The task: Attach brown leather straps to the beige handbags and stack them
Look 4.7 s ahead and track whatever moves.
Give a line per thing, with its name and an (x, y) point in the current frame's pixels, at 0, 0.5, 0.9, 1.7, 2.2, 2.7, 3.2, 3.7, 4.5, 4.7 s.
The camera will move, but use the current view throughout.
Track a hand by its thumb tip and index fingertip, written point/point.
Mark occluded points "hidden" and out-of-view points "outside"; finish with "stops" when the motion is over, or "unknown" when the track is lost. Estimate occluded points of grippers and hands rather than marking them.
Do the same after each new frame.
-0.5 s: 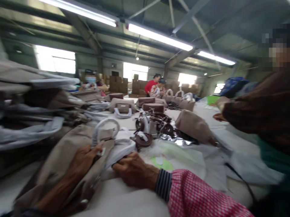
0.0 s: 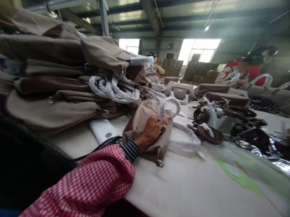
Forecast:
beige handbag with white-wrapped handles: (147, 131) (146, 129) (145, 128) (152, 132) (152, 157) (148, 153) (149, 163) (148, 169) (152, 170) (152, 171)
left hand: (167, 117)/(166, 126) (176, 146)/(175, 145) (164, 118)/(161, 124) (180, 120)/(174, 127) (171, 143)/(163, 145) (171, 160)/(167, 165) (136, 136)/(139, 127) (149, 124)/(150, 125) (149, 133)/(148, 135) (150, 135)/(149, 138)

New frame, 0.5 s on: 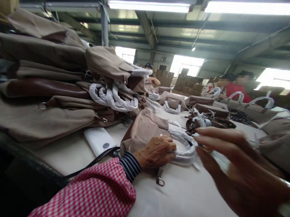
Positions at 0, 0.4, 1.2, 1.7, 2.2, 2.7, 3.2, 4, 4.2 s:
beige handbag with white-wrapped handles: (146, 139) (145, 137) (155, 143) (155, 168) (152, 165) (151, 175) (150, 181) (155, 183) (156, 183)
left hand: (175, 156)/(174, 155) (164, 128)/(162, 134) (181, 131)/(175, 138) (174, 154)/(165, 156) (173, 171)/(169, 177) (138, 146)/(140, 137) (149, 134)/(150, 134) (150, 143)/(149, 145) (151, 145)/(149, 148)
right hand: (195, 155)/(190, 145) (172, 164)/(164, 154) (170, 163)/(169, 144) (177, 199)/(174, 184) unknown

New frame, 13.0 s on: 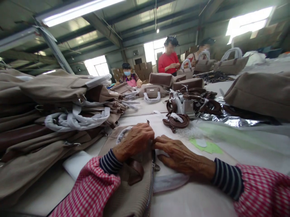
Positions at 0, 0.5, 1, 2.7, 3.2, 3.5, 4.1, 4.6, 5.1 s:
beige handbag with white-wrapped handles: (129, 178) (124, 183) (126, 181) hidden (121, 189) (122, 183) (139, 197) (131, 192) (133, 196)
left hand: (150, 138)/(152, 141) (141, 134)/(143, 132) (153, 155)/(155, 153) unknown

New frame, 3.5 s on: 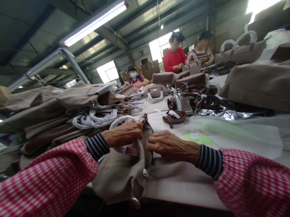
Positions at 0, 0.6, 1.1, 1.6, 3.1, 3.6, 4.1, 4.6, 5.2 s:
beige handbag with white-wrapped handles: (125, 164) (137, 174) (131, 170) (131, 172) (134, 166) (144, 165) (143, 168) (140, 166) (137, 165)
right hand: (152, 150)/(153, 152) (168, 150)/(168, 156) (155, 152)/(153, 150) (154, 150)/(143, 146) (153, 152)/(153, 153) (146, 135)/(148, 135) (148, 132)/(151, 133) unknown

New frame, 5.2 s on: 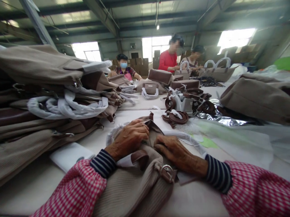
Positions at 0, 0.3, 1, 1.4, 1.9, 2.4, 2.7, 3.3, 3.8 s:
beige handbag with white-wrapped handles: (138, 174) (138, 169) (145, 162) (141, 169) (141, 172) (139, 171) (139, 172) (139, 166) (144, 157)
left hand: (146, 134)/(151, 139) (153, 142)/(155, 144) (152, 139)/(148, 146) (153, 140)/(146, 145) (152, 139)/(145, 146) stops
right hand: (156, 145)/(159, 151) (156, 145)/(157, 149) (155, 150)/(153, 149) (162, 149)/(153, 149) (182, 126)/(179, 128) (178, 118)/(176, 119) (179, 122)/(178, 120) (203, 133)/(205, 138) (210, 145)/(209, 151)

